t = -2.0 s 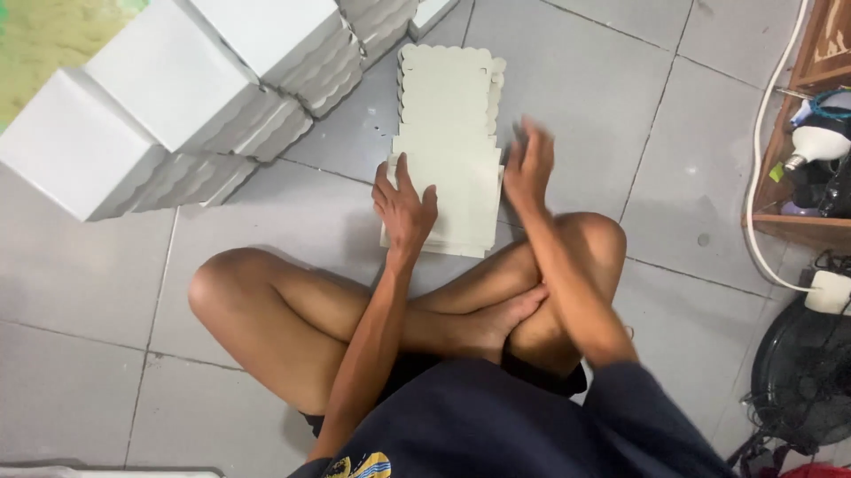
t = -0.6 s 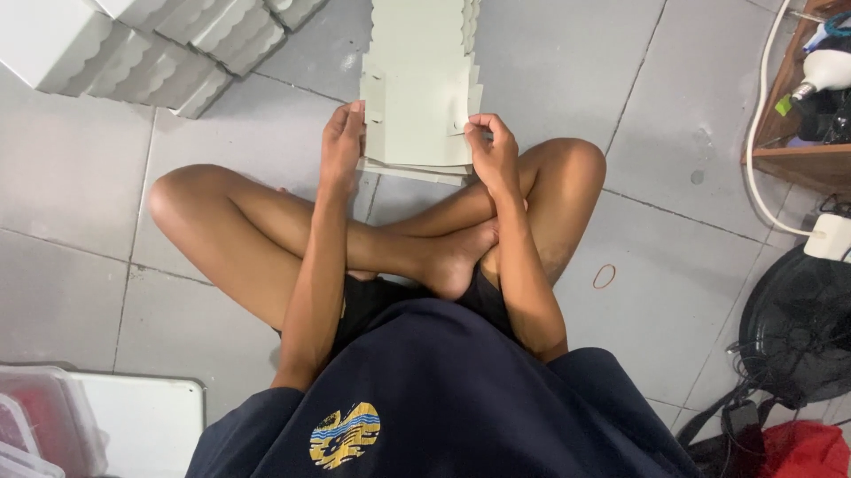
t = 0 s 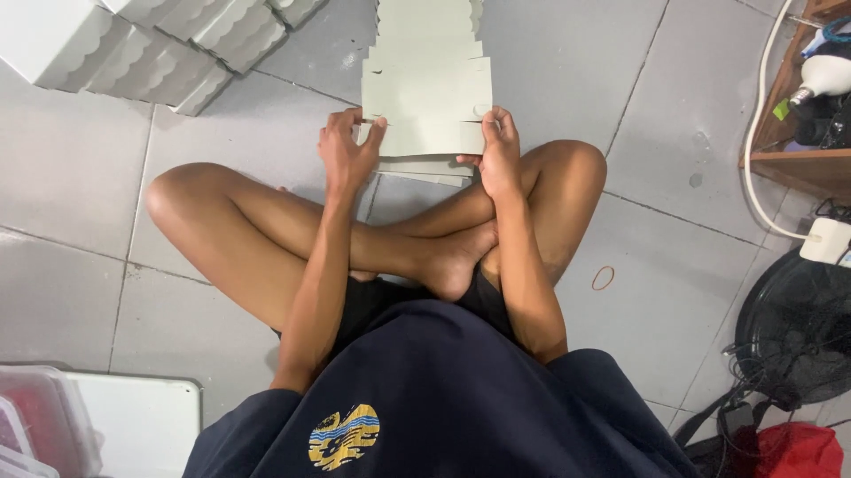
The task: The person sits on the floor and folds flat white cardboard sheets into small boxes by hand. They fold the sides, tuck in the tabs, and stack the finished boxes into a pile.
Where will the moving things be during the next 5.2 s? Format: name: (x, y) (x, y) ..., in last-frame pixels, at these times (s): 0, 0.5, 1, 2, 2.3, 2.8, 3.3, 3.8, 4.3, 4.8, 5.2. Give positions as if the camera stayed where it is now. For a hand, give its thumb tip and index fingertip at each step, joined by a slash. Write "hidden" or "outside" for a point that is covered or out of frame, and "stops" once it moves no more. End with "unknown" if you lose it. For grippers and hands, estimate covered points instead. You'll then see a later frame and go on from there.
white scalloped cardboard box sheet: (425, 69) (409, 74) (409, 74) (408, 74) (407, 75) (408, 74) (409, 74) (393, 73) (385, 74) (384, 122) (360, 127)
left hand: (380, 121)/(374, 117) (384, 132)/(377, 122) (444, 177)/(430, 132) (416, 127)/(403, 140) (417, 125)/(412, 142) (412, 122)/(410, 151) (414, 122)/(414, 149) (406, 121)/(415, 137) (417, 144)/(427, 124) (451, 201)/(452, 170) (432, 143)/(434, 142)
right hand: (492, 114)/(487, 112) (445, 136)/(457, 120) (444, 133)/(443, 120) (438, 127)/(441, 146) (427, 134)/(431, 146) (423, 141)/(429, 155) (422, 139)/(428, 153) (425, 136)/(426, 143) (421, 135)/(440, 129) (479, 123)/(460, 115) (441, 117)/(454, 78)

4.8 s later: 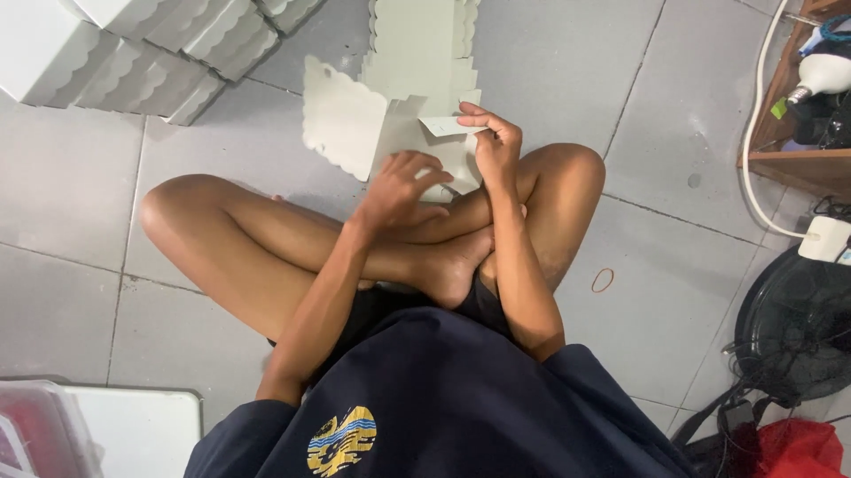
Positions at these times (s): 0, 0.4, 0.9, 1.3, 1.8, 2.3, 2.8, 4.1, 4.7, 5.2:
white scalloped cardboard box sheet: (379, 130) (354, 136) (350, 131) (370, 132) (379, 132) (379, 133) (382, 134) (380, 134) (373, 143) (413, 109)
left hand: (448, 208)/(448, 177) (428, 150)/(429, 148) (388, 121)/(395, 107) (415, 135)/(417, 123) (423, 140)/(423, 134) (421, 139)/(423, 133) (421, 142)/(419, 133) (424, 143)/(429, 134) (439, 162)/(441, 158) (429, 180)/(413, 182)
right hand: (474, 129)/(456, 122) (436, 126)/(449, 85) (423, 144)/(426, 151) (440, 130)/(439, 133) (445, 129)/(444, 135) (445, 131)/(445, 136) (443, 133)/(441, 135) (435, 133)/(440, 141) (491, 118)/(442, 113) (477, 131)/(477, 90)

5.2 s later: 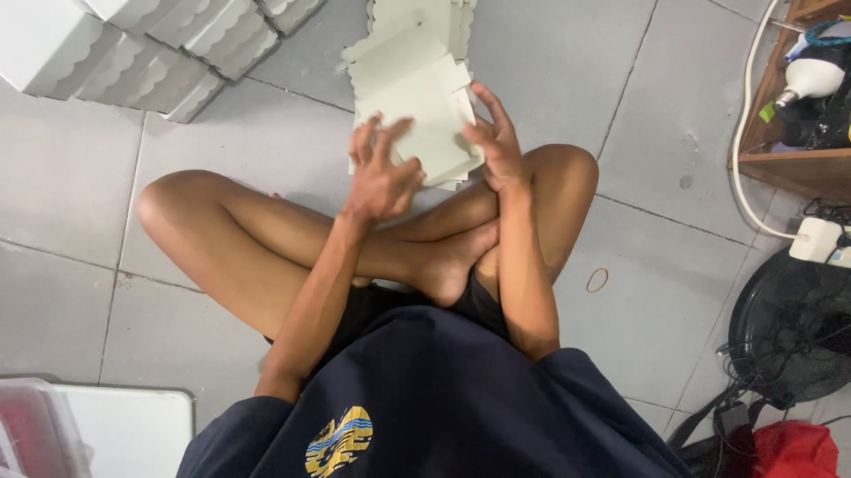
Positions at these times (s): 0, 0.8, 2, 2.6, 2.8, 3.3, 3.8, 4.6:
white scalloped cardboard box sheet: (410, 104) (408, 95) (409, 97) (379, 107) (379, 107) (389, 94) (384, 94) (398, 92)
left hand: (425, 174)/(409, 176) (375, 115)/(356, 91) (441, 148)/(424, 135) (397, 124)/(404, 125) (399, 124)/(403, 127) (411, 131)/(409, 132) (409, 133)/(407, 134) (416, 136)/(411, 131)
right hand: (473, 126)/(473, 87) (437, 146)/(434, 112) (451, 126)/(441, 121) (428, 120)/(436, 129) (431, 118)/(428, 136) (424, 126)/(424, 141) (418, 130)/(415, 138) (427, 127)/(425, 124)

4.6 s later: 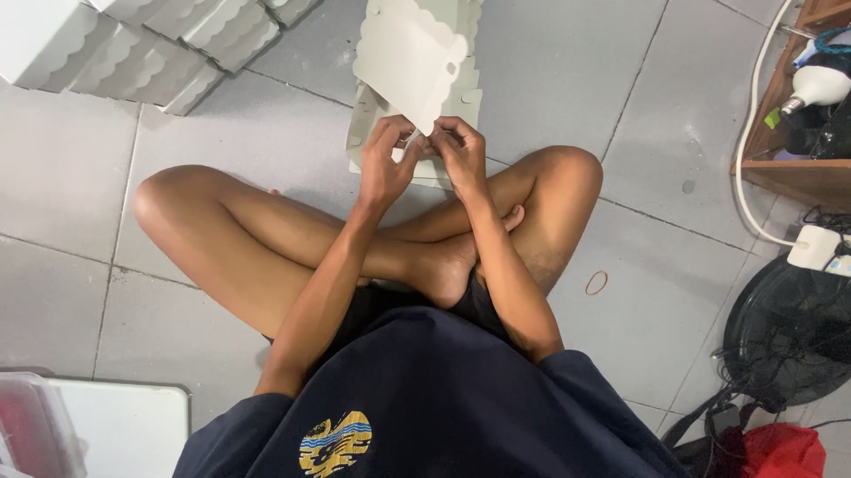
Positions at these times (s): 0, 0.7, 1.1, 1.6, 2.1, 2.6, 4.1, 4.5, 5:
white scalloped cardboard box sheet: (402, 93) (440, 144) (422, 155) (406, 124) (393, 126) (393, 126) (395, 121) (398, 116) (383, 107)
left hand: (419, 138)/(414, 133) (381, 150)/(403, 168) (393, 145)/(397, 154) (435, 157)/(433, 147) (425, 150)/(417, 148) (415, 139)/(412, 145) (412, 135)/(421, 128) (419, 149)/(422, 128) (413, 135)/(413, 127)
right hand: (431, 128)/(429, 126) (522, 81)/(486, 76) (441, 134)/(447, 125) (436, 125)/(445, 127) (425, 137)/(427, 140) (430, 127)/(426, 142) (418, 131)/(427, 138) (416, 137)/(433, 138) (416, 141)/(419, 135)

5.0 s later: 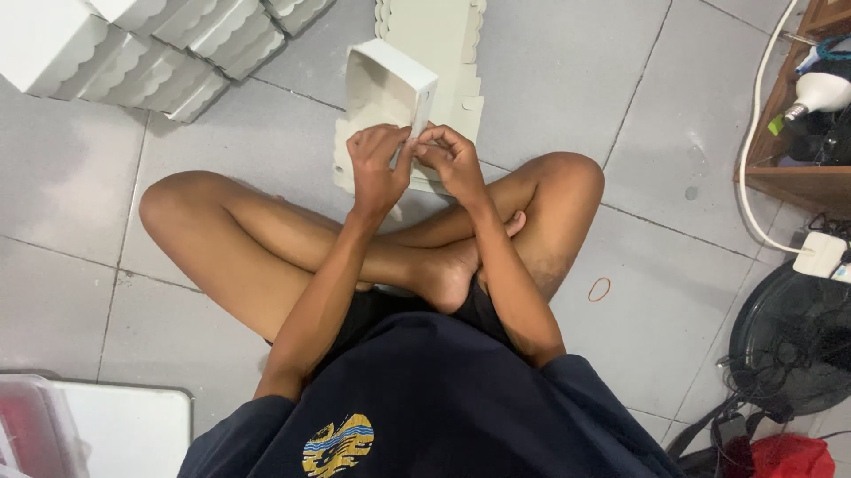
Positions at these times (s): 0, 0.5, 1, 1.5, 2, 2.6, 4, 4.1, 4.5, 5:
white scalloped cardboard box sheet: (386, 113) (439, 137) (403, 159) (406, 167) (406, 172) (398, 171) (402, 127) (394, 77) (399, 92) (396, 91)
left hand: (415, 141)/(415, 133) (399, 143)/(399, 171) (371, 118)/(366, 93) (362, 111)/(373, 100) (394, 121)/(389, 123) (421, 148)/(416, 145) (367, 98)/(380, 107) (389, 113)/(386, 129) (404, 160)/(402, 157) (401, 155)/(401, 150)
right hand: (417, 146)/(421, 141) (511, 106)/(478, 93) (440, 131)/(455, 104) (456, 122)/(452, 112) (461, 128)/(445, 119) (427, 146)/(434, 131) (407, 190)/(408, 184) (406, 192)/(406, 183) (432, 149)/(431, 134) (414, 150)/(415, 159)

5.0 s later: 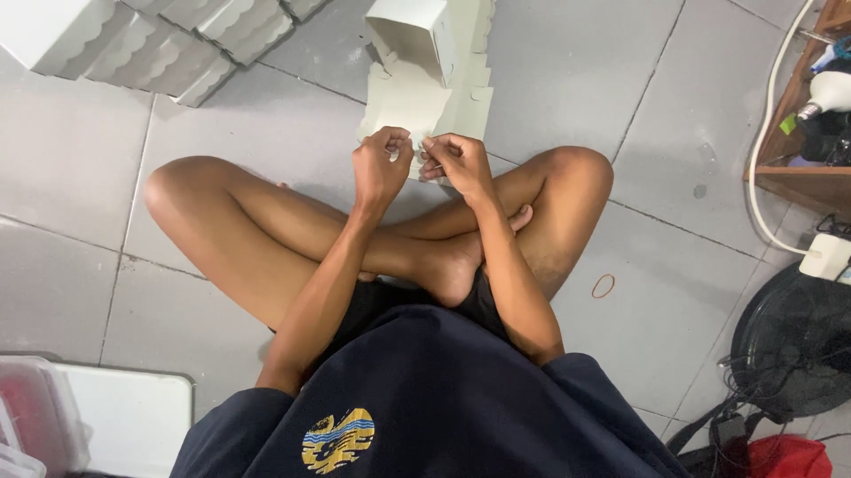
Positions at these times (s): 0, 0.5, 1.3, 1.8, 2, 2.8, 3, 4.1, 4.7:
white scalloped cardboard box sheet: (406, 80) (407, 76) (411, 71) (417, 72) (414, 72) (412, 71) (412, 70) (373, 104) (375, 122)
left hand: (408, 145)/(409, 140) (418, 142)/(419, 135) (421, 159)/(419, 124) (409, 137)/(409, 138) (414, 141)/(414, 142) (414, 145)/(421, 134) (416, 145)/(422, 132) (416, 125)/(424, 112) (434, 131)/(442, 103)
right hand: (422, 140)/(423, 149) (425, 140)/(423, 144) (437, 131)/(436, 138) (430, 134)/(430, 142) (425, 137)/(428, 144) (426, 136)/(429, 140) (424, 139)/(429, 142) (398, 192)/(434, 113) (444, 176)/(472, 101)

